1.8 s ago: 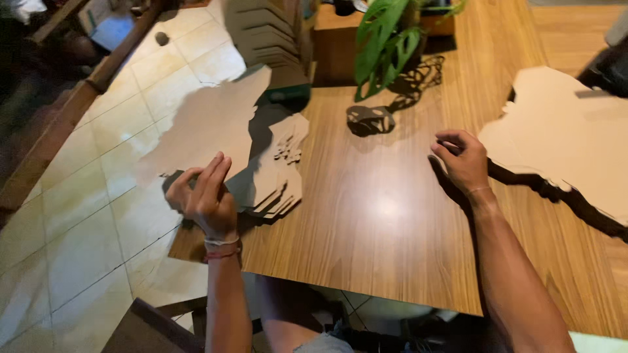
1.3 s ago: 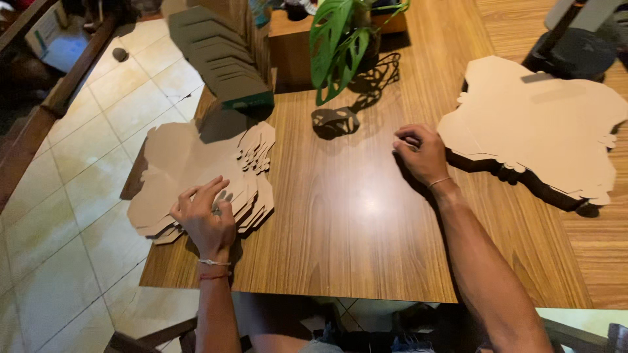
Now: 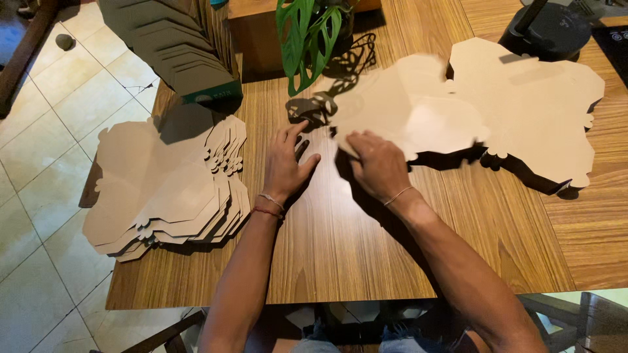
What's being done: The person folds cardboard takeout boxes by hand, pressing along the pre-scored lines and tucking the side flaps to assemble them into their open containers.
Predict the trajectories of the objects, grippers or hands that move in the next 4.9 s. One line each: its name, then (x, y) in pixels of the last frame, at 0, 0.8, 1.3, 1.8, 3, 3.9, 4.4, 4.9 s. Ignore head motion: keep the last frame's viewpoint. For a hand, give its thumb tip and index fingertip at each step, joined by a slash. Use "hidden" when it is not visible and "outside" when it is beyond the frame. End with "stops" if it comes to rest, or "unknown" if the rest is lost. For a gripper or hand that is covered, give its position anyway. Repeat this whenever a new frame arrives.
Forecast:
die-cut kraft cardboard box blank: (407, 110) (332, 129) (332, 132) (332, 146) (332, 142) (333, 137) (322, 132) (320, 129)
left hand: (317, 155)/(308, 121) (298, 162)/(308, 151) (308, 167)/(307, 163) (335, 176)/(305, 168) (307, 167)/(298, 154) (308, 157)/(290, 151) (307, 164)/(285, 160) (302, 158)/(277, 136)
right hand: (352, 162)/(346, 144) (369, 158)/(355, 140) (368, 159)/(368, 155) (334, 176)/(368, 153) (367, 169)/(372, 157) (366, 164)/(381, 157) (358, 139)/(375, 133) (356, 151)/(371, 147)

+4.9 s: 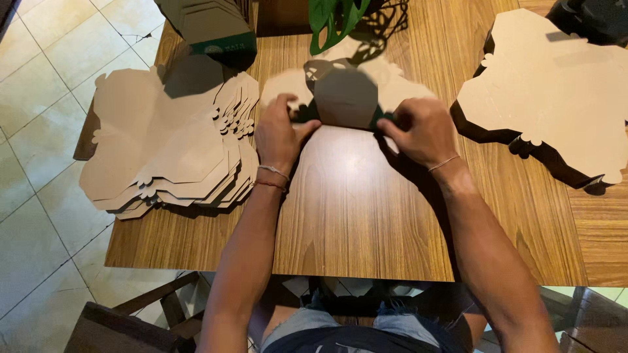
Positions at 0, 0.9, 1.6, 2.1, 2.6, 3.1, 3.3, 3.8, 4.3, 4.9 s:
die-cut kraft cardboard box blank: (346, 95) (360, 93) (351, 95) (354, 99) (357, 100) (358, 112) (358, 112) (358, 112) (363, 108) (354, 96)
left hand: (320, 126)/(296, 99) (313, 121)/(314, 119) (303, 121)/(311, 110) (318, 128)/(331, 126) (317, 128)/(333, 131) (350, 139)/(322, 139) (348, 140)/(321, 132) (349, 138)/(320, 127) (345, 126)/(319, 114) (323, 131)/(307, 111)
right hand: (380, 123)/(397, 121) (374, 124)/(369, 120) (397, 125)/(382, 109) (376, 128)/(367, 126) (393, 139)/(383, 126) (366, 140)/(400, 144) (361, 142)/(396, 141) (393, 139)/(399, 123) (403, 147)/(415, 126) (401, 123)/(408, 112)

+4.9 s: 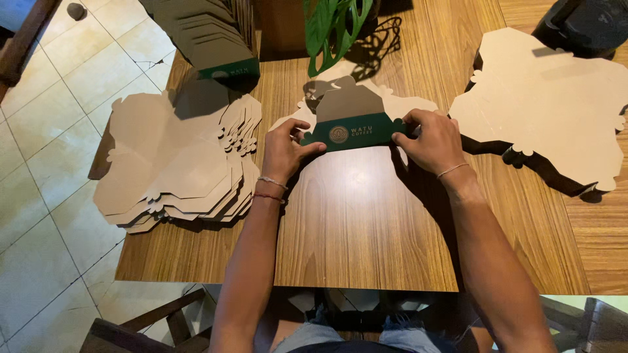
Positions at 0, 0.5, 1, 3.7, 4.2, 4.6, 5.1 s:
die-cut kraft cardboard box blank: (351, 114) (347, 111) (346, 117) (334, 116) (346, 114) (346, 113) (358, 117)
left hand: (323, 147)/(307, 129) (324, 146)/(302, 124) (320, 138)/(314, 91) (283, 128)/(292, 115) (317, 144)/(329, 135) (312, 144)/(321, 133) (322, 150)/(333, 138)
right hand: (397, 138)/(404, 128) (389, 129)/(401, 123) (349, 166)/(351, 152) unknown

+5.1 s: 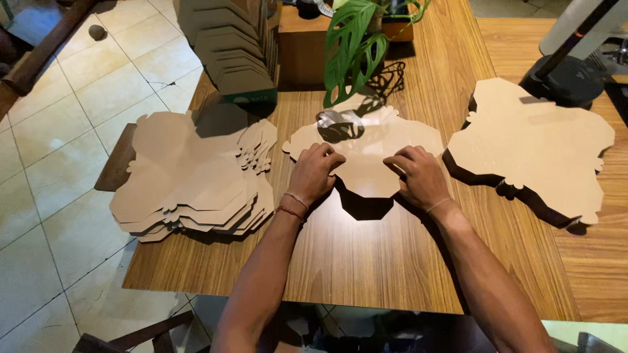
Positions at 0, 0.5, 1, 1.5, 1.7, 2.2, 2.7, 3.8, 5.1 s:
left hand: (331, 173)/(342, 163) (333, 173)/(340, 168) (351, 175)/(332, 163) (346, 165)/(327, 156) (342, 165)/(327, 149) (332, 152)/(321, 152) (330, 149)/(318, 155) (321, 156)/(304, 134) (333, 181)/(347, 165)
right hand: (391, 170)/(387, 164) (397, 175)/(388, 168) (373, 176)/(401, 162) (393, 171)/(400, 159) (394, 170)/(409, 157) (398, 171)/(406, 167) (397, 168)/(406, 165) (391, 176)/(395, 165) (401, 181)/(388, 165)

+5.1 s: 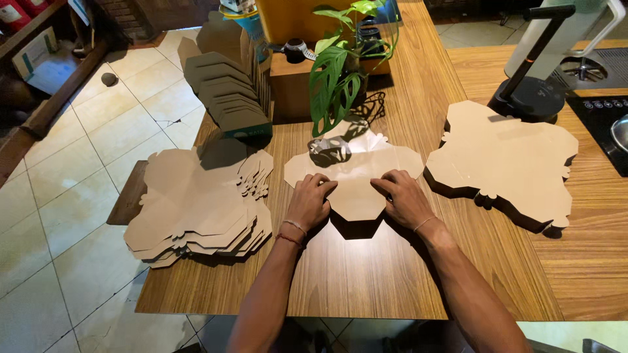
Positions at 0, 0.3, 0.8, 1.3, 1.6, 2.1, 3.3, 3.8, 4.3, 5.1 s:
die-cut kraft cardboard box blank: (354, 169) (353, 168) (351, 173) (350, 175) (350, 173) (313, 166) (197, 198) stops
left hand: (325, 201)/(337, 186) (327, 195)/(330, 191) (334, 190)/(321, 181) (341, 192)/(318, 184) (337, 190)/(322, 181) (286, 178)/(302, 172) (227, 200)/(233, 191) (337, 179)/(342, 176) (331, 186)/(335, 183) (333, 188)/(336, 186)
right hand: (387, 198)/(373, 184) (386, 196)/(379, 186) (365, 193)/(383, 181) (379, 195)/(381, 180) (378, 196)/(381, 179) (400, 164)/(402, 157) (424, 173)/(445, 158) (427, 167)/(441, 160) (457, 154)/(458, 159) (446, 156)/(448, 160)

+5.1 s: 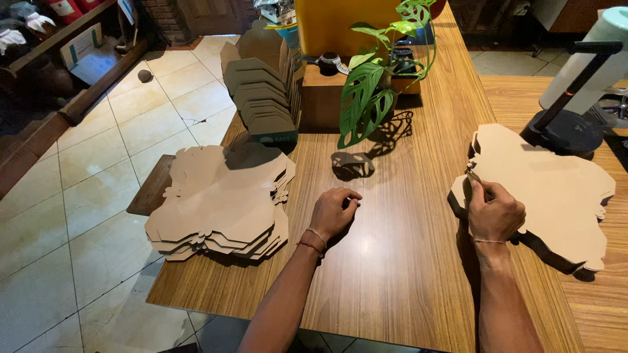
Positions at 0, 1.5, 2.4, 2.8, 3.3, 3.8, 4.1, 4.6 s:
die-cut kraft cardboard box blank: (541, 186) (373, 185) (374, 190) (373, 190) (376, 190) (377, 189) (374, 188) (367, 185)
left hand: (356, 201)/(360, 200) (343, 209)/(358, 204) (362, 207)/(348, 199) (368, 210)/(347, 193) (369, 209)/(348, 194) (354, 200)/(339, 192) (348, 204)/(335, 196) (347, 210)/(317, 177)
right hand: (477, 181)/(479, 185) (403, 216)/(400, 200) (387, 211)/(404, 204) (373, 215)/(404, 201) (401, 217)/(407, 204) (409, 220)/(419, 206) (407, 214)/(415, 210) (403, 196)/(410, 188)

